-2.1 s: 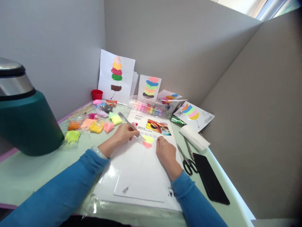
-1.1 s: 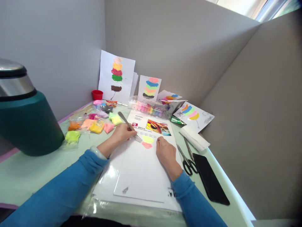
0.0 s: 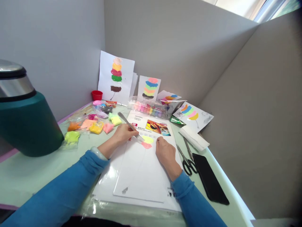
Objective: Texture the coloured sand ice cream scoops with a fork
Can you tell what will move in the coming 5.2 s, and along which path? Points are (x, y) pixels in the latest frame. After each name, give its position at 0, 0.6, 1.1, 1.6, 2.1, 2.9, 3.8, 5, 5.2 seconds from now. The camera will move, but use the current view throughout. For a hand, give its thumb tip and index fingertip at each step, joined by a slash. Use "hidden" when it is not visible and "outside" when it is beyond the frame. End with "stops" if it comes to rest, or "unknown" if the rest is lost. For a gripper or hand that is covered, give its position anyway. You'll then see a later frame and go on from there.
metal fork: (131, 127) (134, 130) (132, 126) (133, 128) (135, 129) (130, 125) (130, 126) (163, 138) (165, 137)
left hand: (138, 133)/(136, 135) (139, 136)/(138, 138) (138, 133)/(137, 136) (138, 135)/(137, 137) (142, 135)/(140, 138) (136, 132)/(135, 135) (136, 132)/(135, 135) (151, 145)/(144, 153) (150, 142)/(142, 151)
right hand: (159, 142)/(158, 142) (158, 141)/(158, 142) (158, 142)/(158, 142) (159, 141)/(158, 142) (158, 141)/(158, 142) (159, 142)/(158, 142) (159, 142)/(158, 142) (154, 138)/(149, 141) (155, 137)/(151, 140)

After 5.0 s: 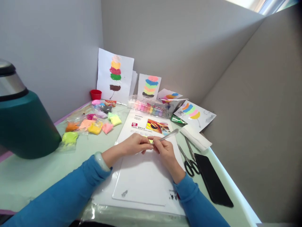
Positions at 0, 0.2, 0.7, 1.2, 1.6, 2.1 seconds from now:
metal fork: (164, 138) (166, 137) (166, 137) (165, 137) (166, 137) (171, 137)
left hand: (152, 146)/(145, 154) (151, 142)/(143, 152) (136, 138)/(137, 135) stops
right hand: (155, 139)/(149, 141) (156, 137)/(152, 140) (161, 134)/(159, 140) (158, 137)/(159, 146) (160, 138)/(160, 146) (164, 136)/(164, 143)

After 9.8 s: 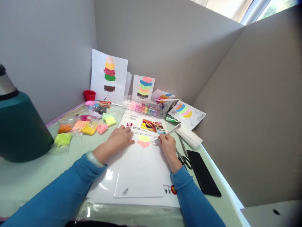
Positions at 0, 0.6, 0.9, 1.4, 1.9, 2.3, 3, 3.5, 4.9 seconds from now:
metal fork: (165, 135) (164, 135) (165, 135) (164, 135) (166, 135) (167, 135) (160, 134) (158, 135) (126, 125)
left hand: (133, 141)/(131, 138) (133, 141)/(132, 138) (133, 141)/(132, 138) (133, 141)/(132, 138) (133, 141)/(132, 138) (133, 140)/(131, 138) (133, 141)/(131, 138) (133, 141)/(131, 138) (135, 131)/(136, 130)
right hand: (161, 134)/(159, 139) (160, 133)/(158, 139) (161, 133)/(158, 139) (160, 133)/(158, 139) (161, 133)/(158, 139) (161, 134)/(159, 139) (154, 133)/(152, 141) (154, 134)/(153, 142) (158, 137)/(157, 135)

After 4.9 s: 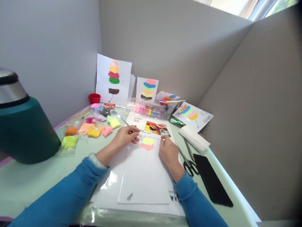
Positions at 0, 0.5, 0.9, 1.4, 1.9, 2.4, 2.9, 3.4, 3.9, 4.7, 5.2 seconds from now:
metal fork: (129, 127) (134, 130) (137, 132) (134, 129) (132, 129) (131, 130) (136, 132) (138, 134) (132, 131) stops
left hand: (138, 134)/(139, 133) (141, 141)/(144, 139) (142, 141)/(144, 141) (138, 139)/(140, 139) (136, 138)/(138, 137) (136, 139)/(138, 140) (142, 142)/(143, 142) (145, 144)/(145, 145) (137, 141)/(139, 142) (135, 137)/(137, 139) (136, 139)/(137, 142)

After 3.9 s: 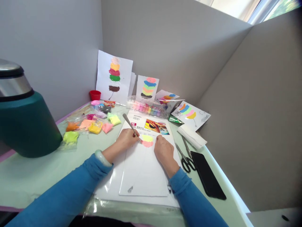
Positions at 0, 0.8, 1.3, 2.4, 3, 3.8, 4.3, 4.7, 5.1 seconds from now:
metal fork: (133, 129) (130, 126) (132, 127) (133, 127) (132, 128) (132, 127) (134, 131) (135, 136) (135, 137)
left hand: (138, 138)/(139, 138) (136, 134)/(137, 136) (136, 136)/(137, 139) (136, 136)/(136, 140) (137, 136)/(136, 141) (136, 137)/(136, 142) (135, 141)/(136, 138) (135, 130)/(132, 134) (67, 95)/(43, 75)

